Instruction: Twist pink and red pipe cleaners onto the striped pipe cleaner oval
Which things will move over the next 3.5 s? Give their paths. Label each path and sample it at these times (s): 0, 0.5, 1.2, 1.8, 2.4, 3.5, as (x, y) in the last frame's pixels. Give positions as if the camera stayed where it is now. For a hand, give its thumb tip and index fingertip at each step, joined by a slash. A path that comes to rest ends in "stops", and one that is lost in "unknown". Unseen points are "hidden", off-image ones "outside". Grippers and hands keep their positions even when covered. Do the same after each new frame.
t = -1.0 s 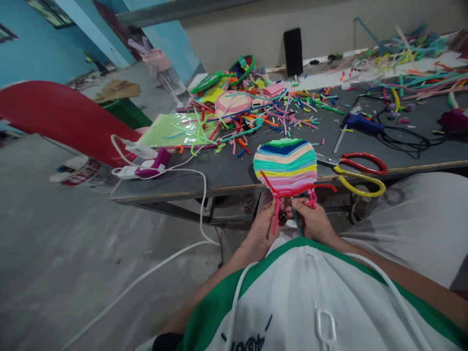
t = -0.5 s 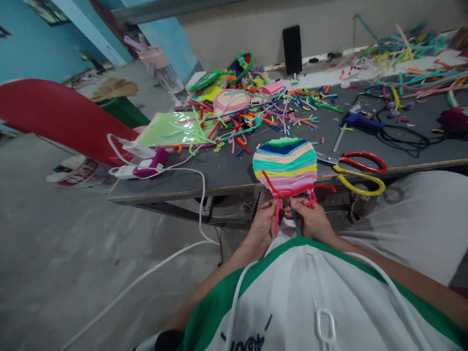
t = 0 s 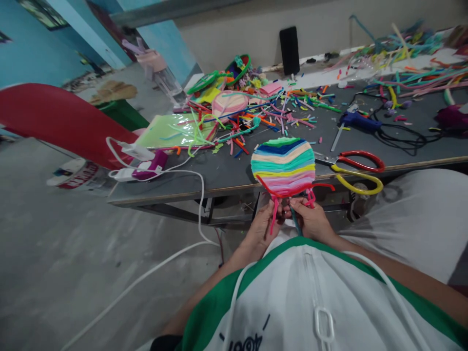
striped pipe cleaner oval: (283, 166) (283, 166) (285, 165) (275, 168) (292, 195) (308, 198)
left hand: (274, 199)/(280, 201) (281, 201)/(284, 204) (279, 198)/(280, 198) (262, 188)/(264, 193) (262, 191)/(263, 196) (272, 200)/(274, 207)
right hand: (290, 200)/(290, 202) (290, 201)/(290, 202) (288, 201)/(288, 201) (285, 179)/(275, 171) (262, 184)/(264, 186) (277, 194)/(279, 194)

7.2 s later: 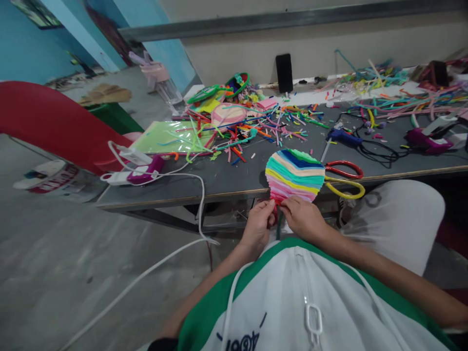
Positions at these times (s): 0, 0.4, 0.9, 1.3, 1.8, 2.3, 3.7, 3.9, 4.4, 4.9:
striped pipe cleaner oval: (295, 176) (297, 174) (295, 176) (293, 176) (283, 174) (288, 174) stops
right hand: (284, 208)/(282, 207) (280, 203)/(282, 209) (279, 205)/(280, 209) (283, 206)/(282, 211) (307, 218)/(305, 205) (293, 204)/(288, 201) (290, 205)/(290, 203) stops

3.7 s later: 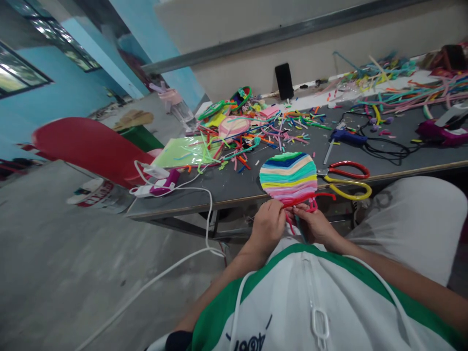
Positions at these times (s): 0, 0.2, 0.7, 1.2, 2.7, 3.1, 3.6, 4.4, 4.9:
left hand: (282, 210)/(285, 211) (281, 212)/(284, 211) (282, 210)/(280, 211) (281, 210)/(278, 209) (279, 208)/(278, 211) (281, 208)/(277, 211) (284, 210)/(282, 212) (289, 217)/(288, 216) (290, 217)/(287, 218)
right hand: (293, 209)/(293, 207) (293, 209)/(294, 208) (294, 210)/(295, 209) (294, 210)/(294, 209) (317, 211)/(312, 204) (304, 206)/(306, 211) (294, 217)/(294, 216) stops

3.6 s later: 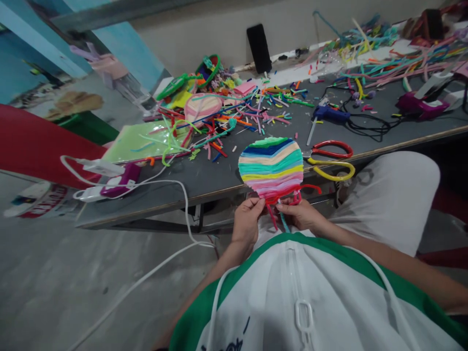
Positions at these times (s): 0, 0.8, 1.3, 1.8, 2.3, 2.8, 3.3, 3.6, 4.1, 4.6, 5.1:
left hand: (265, 200)/(264, 201) (272, 207)/(271, 205) (273, 206)/(270, 207) (273, 206)/(272, 207) (274, 208)/(271, 205) (275, 205)/(273, 205) (275, 206)/(274, 204) (275, 206)/(274, 204) (291, 213)/(283, 214) (292, 212)/(288, 216) (290, 211)/(284, 219)
right hand: (277, 207)/(277, 204) (278, 204)/(280, 205) (278, 203)/(281, 204) (278, 203)/(280, 204) (280, 208)/(280, 211) (279, 209)/(282, 212) (280, 209)/(283, 212) (280, 208)/(283, 210) (289, 203)/(292, 202) stops

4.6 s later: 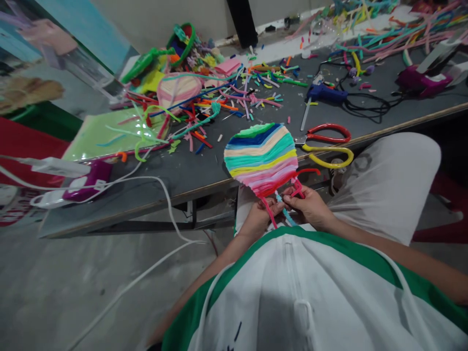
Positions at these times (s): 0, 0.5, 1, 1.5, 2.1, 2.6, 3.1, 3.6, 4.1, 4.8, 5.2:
striped pipe cleaner oval: (262, 158) (261, 158) (261, 158) (261, 158) (261, 158) (261, 160) (247, 130) (294, 132) (285, 146) (285, 149) (283, 150)
left hand: (287, 205)/(283, 210) (285, 205)/(279, 213) (285, 205)/(282, 211) (284, 201)/(282, 198) (285, 196)/(281, 198) (249, 194)/(254, 194) (244, 173)/(240, 175) (257, 171)/(267, 172) (266, 189)/(268, 191) (265, 198)/(274, 188) (263, 197)/(265, 187)
right hand: (284, 197)/(286, 196) (282, 194)/(285, 196) (281, 195)/(285, 197) (289, 189)/(293, 191) (286, 192)/(289, 196) (310, 196)/(312, 187) (359, 144)/(347, 123) (335, 131)/(322, 122) (319, 145)/(306, 138) (313, 145)/(305, 138) (308, 144)/(300, 139)

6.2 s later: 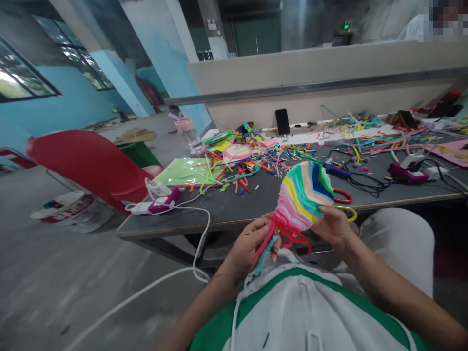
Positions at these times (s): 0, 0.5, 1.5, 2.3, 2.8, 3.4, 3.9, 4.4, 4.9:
striped pipe cleaner oval: (303, 197) (310, 248) (303, 255) (306, 256) (306, 254) (304, 253) stops
left hand: (272, 225)/(275, 233) (294, 215)/(292, 221) (294, 224)/(293, 223) (299, 226)/(296, 222) (298, 226)/(295, 223) (280, 210)/(290, 217) (279, 229)/(278, 223) stops
right hand: (320, 206)/(308, 197) (310, 224)/(297, 213) (316, 223)/(318, 224) (311, 227)/(317, 226) (319, 218)/(321, 223) (317, 219)/(317, 222) (315, 221)/(315, 221) stops

